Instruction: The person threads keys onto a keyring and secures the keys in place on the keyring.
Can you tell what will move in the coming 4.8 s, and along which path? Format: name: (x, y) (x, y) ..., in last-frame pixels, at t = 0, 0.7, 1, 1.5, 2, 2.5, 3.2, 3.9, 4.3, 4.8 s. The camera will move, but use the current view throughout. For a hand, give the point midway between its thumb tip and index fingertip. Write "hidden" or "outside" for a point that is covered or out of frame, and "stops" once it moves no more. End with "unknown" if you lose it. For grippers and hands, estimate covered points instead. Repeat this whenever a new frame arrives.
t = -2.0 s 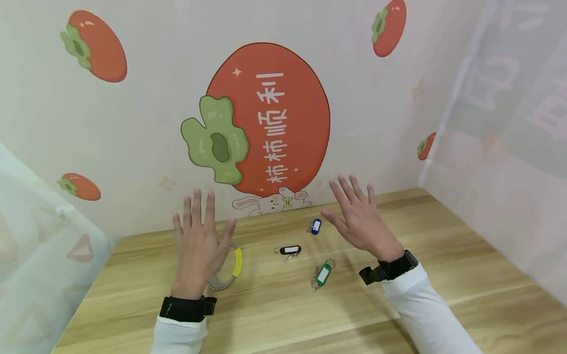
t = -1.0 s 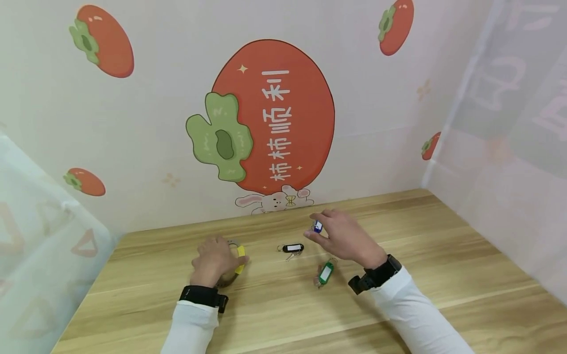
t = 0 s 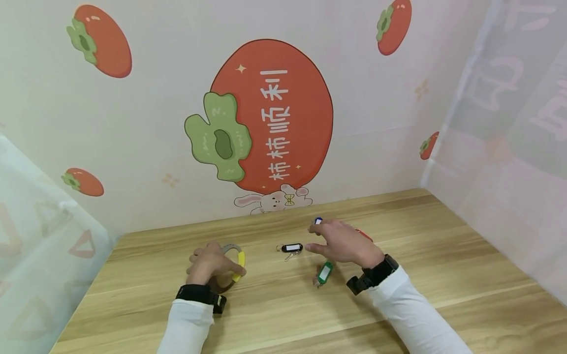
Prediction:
large metal keyring with yellow grip: (227, 266) (229, 269) (231, 267) (238, 248) (271, 241) (283, 246) (281, 245) (271, 243) stops
left hand: (227, 266) (226, 271) (228, 268) (239, 250) (265, 243) (276, 248) (276, 244) (266, 245) stops
right hand: (304, 243) (303, 244) (304, 243) (305, 239) (295, 234) (293, 239) (292, 240) (312, 248) (324, 260) (326, 262)

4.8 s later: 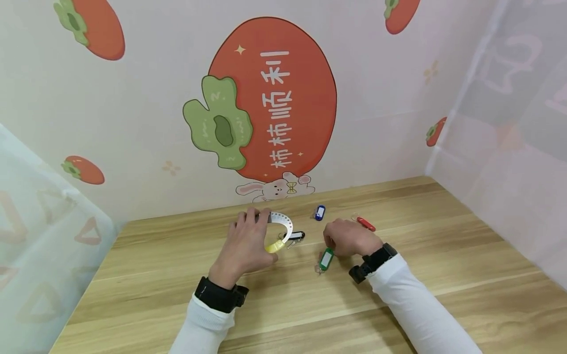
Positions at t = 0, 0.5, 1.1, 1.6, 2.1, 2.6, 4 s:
key with green tag: (326, 259) (325, 256) (321, 248) (316, 232) (316, 229) (309, 232) (303, 234)
right hand: (329, 252) (326, 246) (320, 234) (311, 225) (306, 217) (304, 216) (298, 220)

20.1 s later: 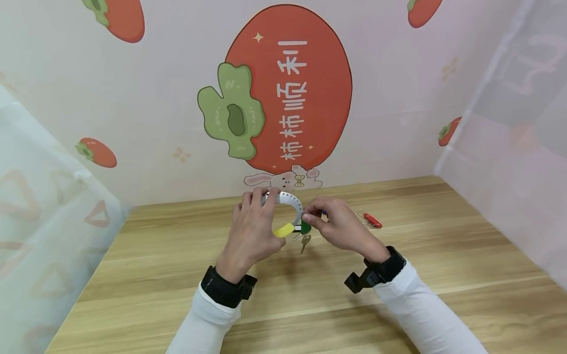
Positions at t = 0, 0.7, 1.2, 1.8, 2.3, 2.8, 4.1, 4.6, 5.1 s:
large metal keyring with yellow grip: (282, 213) (283, 214) (284, 215) (284, 216) (286, 217) (288, 219) stops
key with green tag: (306, 227) (307, 228) (311, 231) (307, 231) (308, 234) (308, 236) (311, 238) stops

